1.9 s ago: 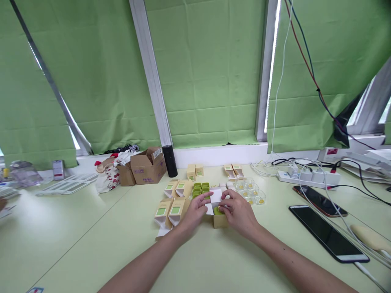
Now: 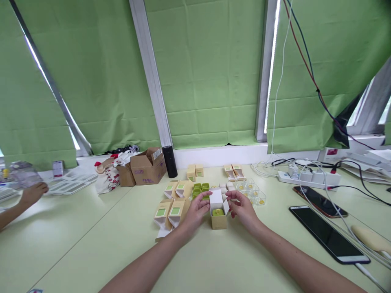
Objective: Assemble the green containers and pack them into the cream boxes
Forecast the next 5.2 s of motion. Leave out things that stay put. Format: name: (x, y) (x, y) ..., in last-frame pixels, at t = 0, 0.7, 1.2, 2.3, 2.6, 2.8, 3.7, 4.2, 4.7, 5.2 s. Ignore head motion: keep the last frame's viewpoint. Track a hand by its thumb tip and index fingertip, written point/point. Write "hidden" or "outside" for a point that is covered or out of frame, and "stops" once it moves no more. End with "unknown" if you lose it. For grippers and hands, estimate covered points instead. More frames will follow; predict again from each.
left hand: (214, 205)/(212, 195) (218, 207)/(213, 196) (219, 208)/(212, 196) (218, 206)/(210, 193) (218, 206)/(212, 197) (218, 207)/(213, 200) (218, 210)/(213, 206) (213, 204)/(213, 202) stops
right hand: (228, 204)/(226, 197) (228, 204)/(226, 196) (225, 204)/(225, 197) (220, 207)/(221, 199) (220, 207)/(221, 198) (220, 207)/(221, 198) (222, 207)/(220, 204) (222, 211)/(223, 211) (223, 214)/(223, 214) (224, 218)/(222, 217)

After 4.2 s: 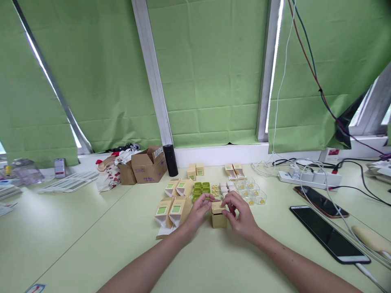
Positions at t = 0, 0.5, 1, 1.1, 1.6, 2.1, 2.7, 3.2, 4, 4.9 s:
cream cardboard box: (219, 216) (219, 216) (218, 216) (218, 216) (218, 215) (218, 213) (219, 210) (221, 209) (213, 185) (201, 171)
left hand: (214, 203)/(214, 201) (218, 207)/(216, 201) (218, 210)/(216, 201) (218, 210)/(216, 201) (219, 212)/(216, 201) (212, 203)/(210, 198) (202, 197)/(203, 195) (220, 216)/(224, 199) (210, 189)/(214, 179) (203, 180)/(204, 171)
right hand: (223, 210)/(224, 210) (224, 213)/(224, 213) (225, 217)/(223, 216) (225, 217)/(223, 217) (226, 216)/(225, 219) (227, 212)/(224, 204) (232, 200)/(229, 197) (232, 214)/(229, 213) stops

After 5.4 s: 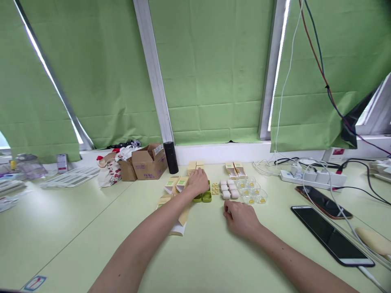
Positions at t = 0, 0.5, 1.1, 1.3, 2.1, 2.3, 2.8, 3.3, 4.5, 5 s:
green square container: (207, 197) (207, 197) (207, 197) (207, 197) (208, 199) (208, 200) (209, 201) (217, 202) (220, 198) (220, 198)
left hand: (206, 181)/(204, 174) (206, 179)/(204, 171) (207, 195)/(206, 200) (205, 198)/(203, 206) (201, 206)/(205, 208) (204, 206)/(206, 207) (205, 206)/(208, 208) (210, 209)/(214, 214) (211, 203)/(217, 195) (213, 203)/(215, 192)
right hand: (230, 213)/(228, 214) (229, 213)/(228, 213) (229, 214)/(228, 214) (229, 213)/(228, 214) (227, 212)/(223, 209) (226, 214)/(224, 212) (225, 214)/(223, 210) (223, 210)/(219, 197) (224, 205)/(224, 192) (225, 205)/(224, 192)

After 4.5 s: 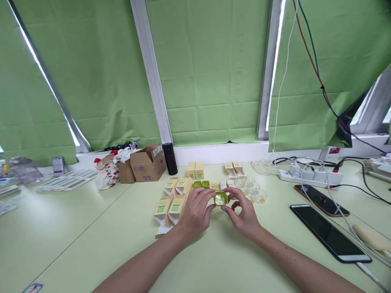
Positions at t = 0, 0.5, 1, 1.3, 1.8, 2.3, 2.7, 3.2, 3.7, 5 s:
green square container: (221, 199) (220, 198) (219, 198) (218, 199) (219, 197) (219, 199) (220, 203) (206, 190) (206, 188) (213, 192)
left hand: (212, 204)/(217, 196) (214, 203)/(215, 193) (213, 199)/(213, 195) (212, 199)/(213, 198) (210, 200)/(214, 200) (210, 203)/(214, 198) (211, 207)/(222, 194) (207, 196)/(206, 183) (208, 193)/(203, 180) (213, 199)/(210, 185)
right hand: (224, 205)/(224, 192) (226, 206)/(224, 192) (224, 206)/(220, 191) (224, 206)/(219, 193) (222, 204)/(220, 192) (222, 203)/(220, 194) (220, 205)/(219, 198) (225, 205)/(221, 204) (222, 207)/(218, 200) (225, 195)/(224, 196)

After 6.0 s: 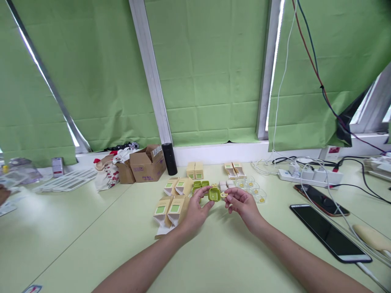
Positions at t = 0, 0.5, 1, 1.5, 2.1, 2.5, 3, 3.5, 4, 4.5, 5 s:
green square container: (214, 195) (215, 196) (217, 200) (219, 203) (220, 204) (220, 204) (219, 203) stops
small yellow plastic insert: (224, 195) (225, 197) (220, 200) (220, 202) hidden hidden hidden hidden (215, 200) stops
left hand: (214, 201)/(212, 188) (214, 203)/(213, 189) (216, 207)/(218, 193) (216, 210)/(220, 196) (217, 211)/(220, 196) (218, 212)/(221, 197) (216, 209)/(220, 195) (218, 208)/(218, 190) (214, 200)/(215, 202) stops
right hand: (226, 196)/(226, 194) (224, 198)/(225, 197) (227, 201)/(221, 200) (226, 202)/(222, 202) (226, 201)/(222, 204) (226, 202)/(221, 205) (225, 203)/(219, 202) (225, 206)/(218, 191) stops

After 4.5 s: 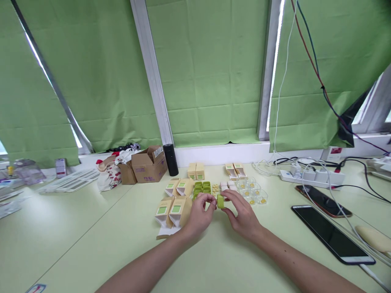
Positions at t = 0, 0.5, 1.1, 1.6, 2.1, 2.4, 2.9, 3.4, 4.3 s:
left hand: (216, 201)/(216, 204) (215, 201)/(215, 204) (216, 199)/(215, 204) (216, 199)/(214, 204) (215, 199)/(213, 204) (210, 196)/(209, 200) (218, 208)/(219, 194) stops
right hand: (227, 206)/(220, 194) (226, 206)/(220, 194) (227, 205)/(221, 194) (227, 205)/(221, 193) (228, 205)/(222, 193) (230, 205)/(223, 191) (228, 207)/(222, 195) (228, 207)/(218, 202) (228, 206)/(218, 203)

